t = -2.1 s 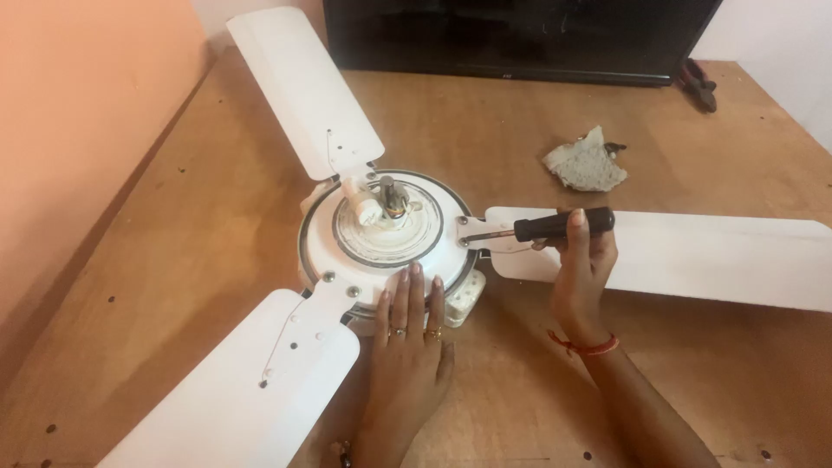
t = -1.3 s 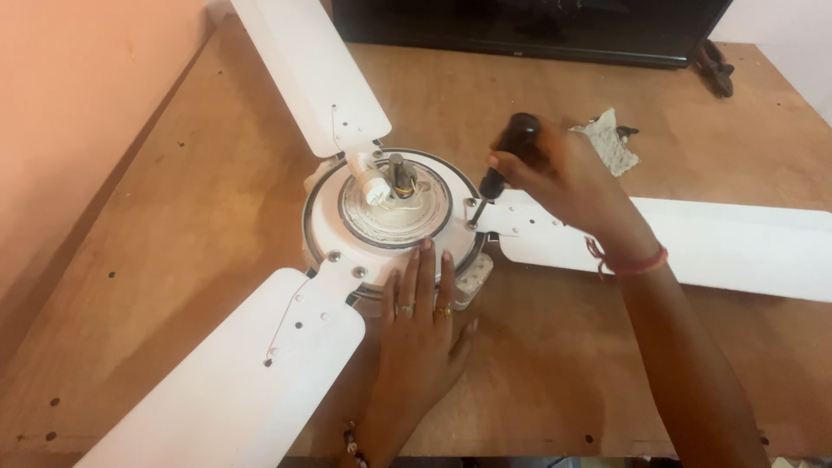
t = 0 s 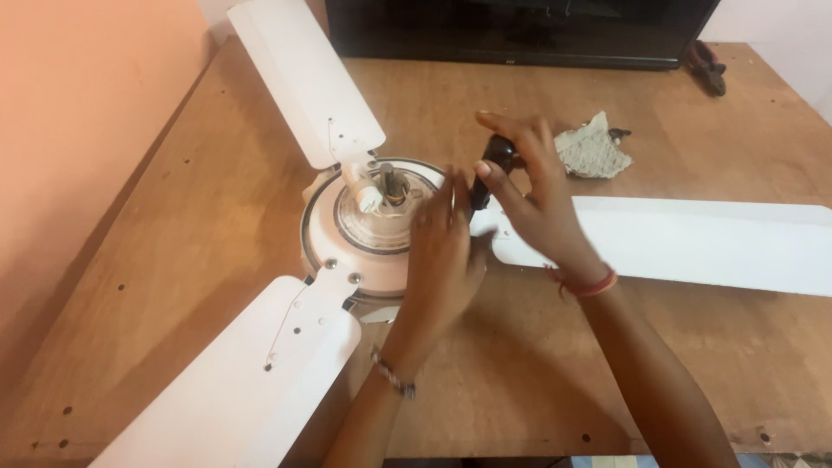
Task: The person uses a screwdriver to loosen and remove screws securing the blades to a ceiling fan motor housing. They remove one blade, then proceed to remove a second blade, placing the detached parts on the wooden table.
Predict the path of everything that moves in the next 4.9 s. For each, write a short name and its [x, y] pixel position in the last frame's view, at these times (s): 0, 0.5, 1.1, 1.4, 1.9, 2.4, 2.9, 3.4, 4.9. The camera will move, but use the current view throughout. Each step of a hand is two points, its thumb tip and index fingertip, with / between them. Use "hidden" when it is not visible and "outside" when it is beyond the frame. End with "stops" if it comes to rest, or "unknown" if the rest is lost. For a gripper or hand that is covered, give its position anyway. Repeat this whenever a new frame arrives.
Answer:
black-handled screwdriver: [485, 185] [490, 279] [477, 302] [490, 315] [495, 345] [505, 312] [493, 311] [492, 317] [506, 301]
left hand: [494, 228]/[458, 172] [474, 313]/[428, 250] [463, 318]/[431, 249] [460, 317]/[427, 249] [466, 312]/[428, 248] [469, 307]/[428, 248] [474, 307]/[429, 251] [482, 309]/[429, 250] [494, 313]/[434, 248]
right hand: [479, 166]/[481, 116] [475, 302]/[475, 259] [484, 321]/[468, 299] [487, 315]/[480, 303] [485, 333]/[501, 323] [488, 346]/[489, 313] [483, 337]/[503, 304] [481, 335]/[486, 303] [500, 311]/[512, 287]

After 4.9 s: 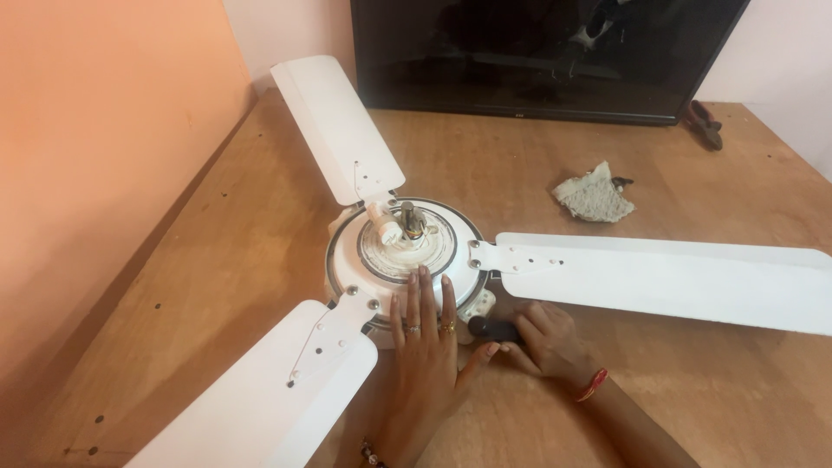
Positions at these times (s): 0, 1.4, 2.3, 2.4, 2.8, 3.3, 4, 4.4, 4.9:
left hand: [494, 342]/[440, 279] [473, 338]/[444, 279] [481, 342]/[445, 280] [479, 342]/[444, 280] [477, 343]/[443, 280] stops
right hand: [501, 343]/[513, 321] [510, 343]/[490, 301] [487, 349]/[489, 323] [487, 358]/[487, 328] [489, 361]/[487, 330] [490, 361]/[486, 332] [501, 363]/[486, 331] [496, 357]/[487, 332] [495, 355]/[486, 332]

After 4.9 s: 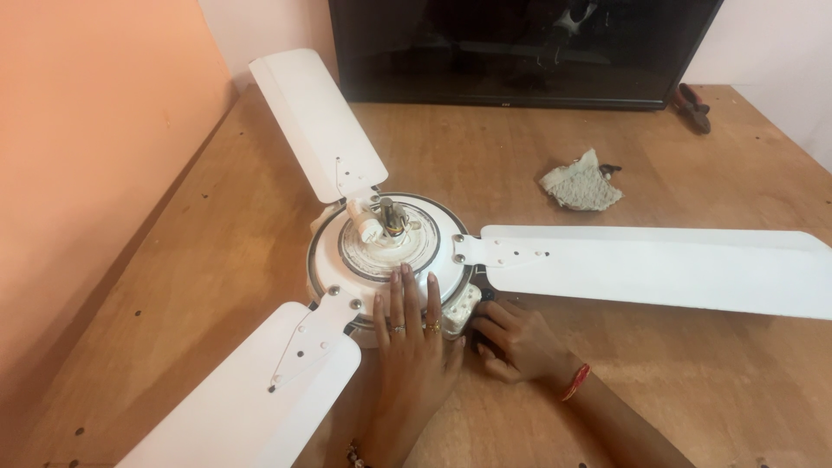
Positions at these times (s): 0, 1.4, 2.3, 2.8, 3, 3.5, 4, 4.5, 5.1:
left hand: [461, 338]/[427, 277] [462, 340]/[429, 280] [457, 337]/[431, 279] [458, 341]/[432, 281] [455, 344]/[442, 283] [440, 337]/[451, 296] [440, 338]/[450, 296] [441, 344]/[448, 300] [447, 338]/[442, 308]
right hand: [485, 349]/[475, 326] [493, 356]/[473, 321] [461, 360]/[459, 307] [497, 332]/[482, 316] [494, 330]/[481, 314] [479, 329]/[479, 308] [473, 327]/[473, 302] [472, 324]/[473, 306] [477, 323]/[480, 320]

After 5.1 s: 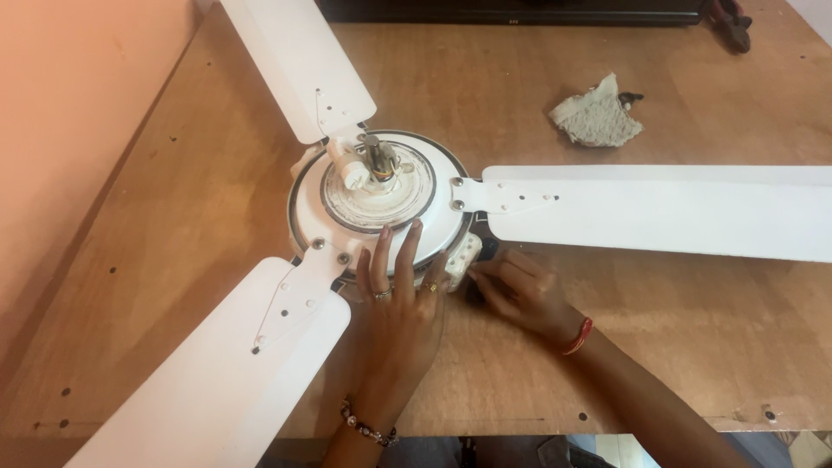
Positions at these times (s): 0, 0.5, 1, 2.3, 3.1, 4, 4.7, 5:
black-handled screwdriver: [482, 269] [482, 269] [482, 269] [482, 269] [482, 269] [482, 269] [479, 273] [481, 309]
left hand: [445, 289]/[439, 257] [447, 289]/[440, 257] [442, 295]/[441, 256] [444, 297]/[441, 256] [444, 293]/[437, 258] [436, 298]/[437, 260] [452, 284]/[445, 246] [476, 231]/[478, 178]
right hand: [477, 272]/[481, 268] [476, 271]/[478, 262] [474, 275]/[475, 265] [473, 275]/[472, 264] [472, 278]/[474, 261] [492, 288]/[487, 276] [499, 300]/[478, 275] [501, 322]/[481, 304]

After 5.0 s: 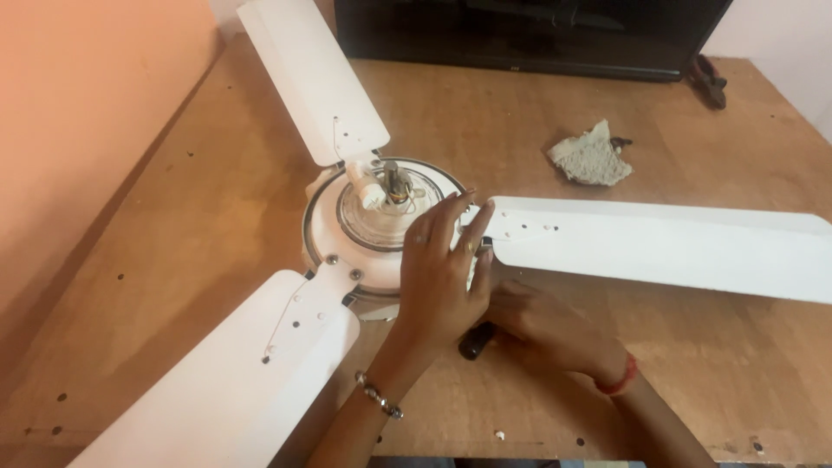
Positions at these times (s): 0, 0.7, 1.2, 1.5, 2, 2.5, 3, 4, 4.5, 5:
black-handled screwdriver: [487, 326] [509, 175] [498, 176] [496, 178] [492, 177] [491, 177] [489, 186] [482, 182] [486, 187] [478, 197]
left hand: [484, 253]/[488, 204] [499, 205]/[501, 163] [489, 198]/[489, 168] [486, 198]/[484, 167] [484, 195]/[481, 167] [487, 201]/[443, 113] [507, 200]/[499, 145] [484, 201]/[479, 162] [488, 207]/[487, 160] [492, 213]/[477, 187]
right hand: [502, 342]/[483, 324] [518, 169]/[526, 143] [501, 172]/[512, 146] [499, 175]/[510, 148] [494, 179]/[508, 152] [495, 178]/[493, 151] [513, 184]/[493, 171] [481, 178]/[497, 125] [494, 177]/[508, 139] [489, 183]/[489, 142]

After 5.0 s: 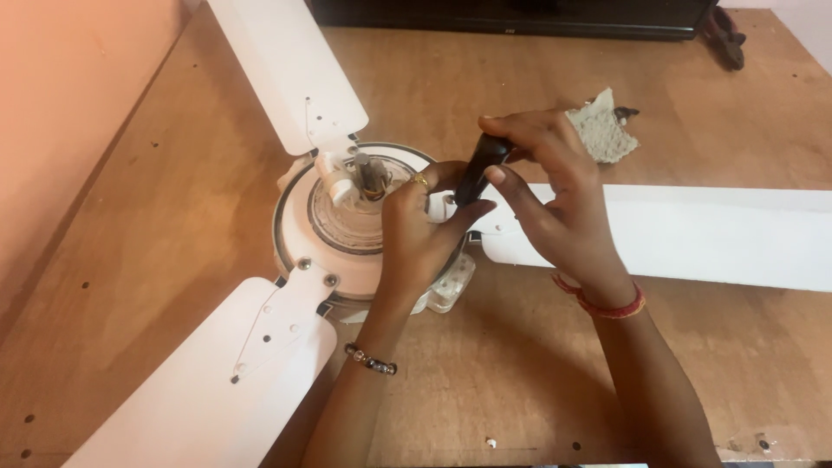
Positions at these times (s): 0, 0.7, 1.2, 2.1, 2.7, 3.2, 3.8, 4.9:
black-handled screwdriver: [474, 185] [479, 177] [472, 185] [480, 169] [480, 167] [477, 169] [479, 172] [474, 178]
left hand: [491, 202]/[474, 171] [489, 203]/[479, 140] [492, 198]/[474, 157] [490, 191]/[484, 142] [484, 190]/[481, 143] [482, 191]/[478, 143] [486, 196]/[482, 153] [486, 212]/[476, 163]
right hand: [488, 171]/[488, 122] [499, 162]/[511, 114] [461, 182]/[486, 118] [495, 159]/[503, 98] [498, 160]/[499, 123] [508, 153]/[501, 119] [482, 176]/[508, 129] [465, 179]/[498, 138]

